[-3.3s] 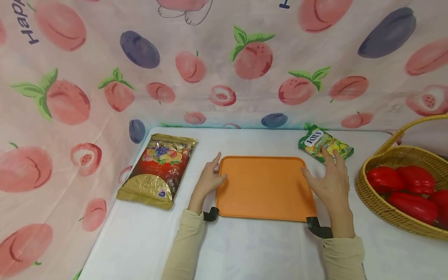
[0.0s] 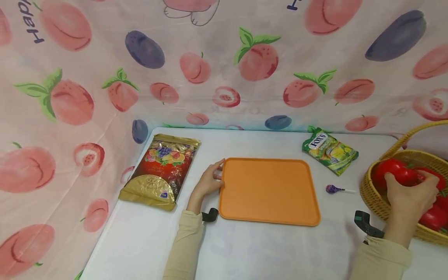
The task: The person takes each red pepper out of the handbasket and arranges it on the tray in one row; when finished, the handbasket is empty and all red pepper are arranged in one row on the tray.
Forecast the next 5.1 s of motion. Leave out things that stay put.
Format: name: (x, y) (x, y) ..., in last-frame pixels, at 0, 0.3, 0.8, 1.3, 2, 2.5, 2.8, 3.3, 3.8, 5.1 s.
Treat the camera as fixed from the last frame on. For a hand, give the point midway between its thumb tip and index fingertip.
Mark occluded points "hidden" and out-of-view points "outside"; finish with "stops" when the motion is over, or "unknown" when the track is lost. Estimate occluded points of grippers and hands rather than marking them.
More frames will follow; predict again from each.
red bell pepper: (393, 173) (401, 169) (371, 157) (315, 146) (276, 149) (251, 157) (246, 159) (240, 163) (237, 163) (235, 164)
right hand: (405, 171) (413, 168) (379, 156) (322, 147) (282, 151) (256, 159) (251, 161) (244, 165) (241, 165) (253, 163)

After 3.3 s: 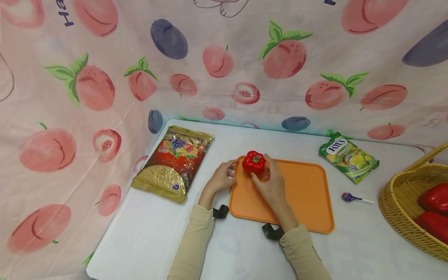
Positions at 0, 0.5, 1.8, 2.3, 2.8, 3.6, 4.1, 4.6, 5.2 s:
red bell pepper: (436, 198) (436, 198) (436, 198) (436, 198) (436, 198) (436, 198) outside (444, 197) (439, 191)
right hand: (259, 164) (255, 165) (269, 163) (311, 156) (373, 154) outside outside (446, 188) (447, 184)

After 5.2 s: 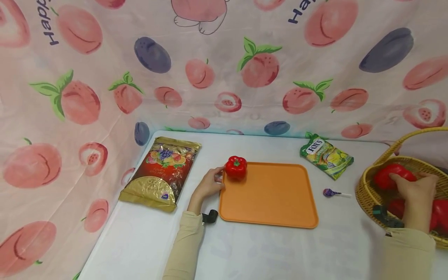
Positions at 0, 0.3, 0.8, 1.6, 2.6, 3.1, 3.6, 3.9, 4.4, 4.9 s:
red bell pepper: (394, 177) (392, 174) (389, 174) (350, 163) (272, 165) (260, 169) stops
right hand: (408, 174) (404, 171) (402, 174) (358, 163) (276, 164) (264, 169) (262, 169) (265, 167) (284, 162) (333, 160)

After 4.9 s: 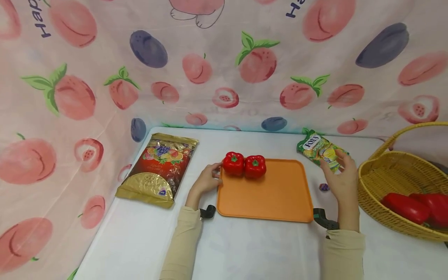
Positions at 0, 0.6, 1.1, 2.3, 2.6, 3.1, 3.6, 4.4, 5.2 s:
red bell pepper: (406, 208) (406, 208) (405, 207) (396, 196) (394, 191) (383, 169) (341, 156) (289, 163) (278, 167)
right hand: (330, 155) (404, 176) (425, 198) (406, 190) (405, 184) (390, 164) (347, 152) (289, 162) (278, 166)

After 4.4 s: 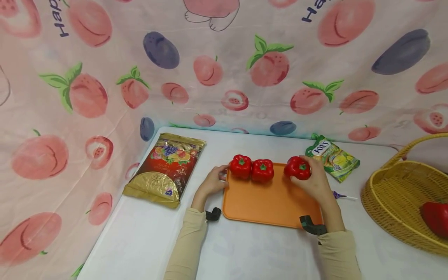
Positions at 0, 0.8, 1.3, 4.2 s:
red bell pepper: (298, 168) (286, 172) stops
red bell pepper: (435, 219) (435, 219) (435, 219) (431, 201)
right hand: (298, 167) (286, 171) (294, 168) (435, 196)

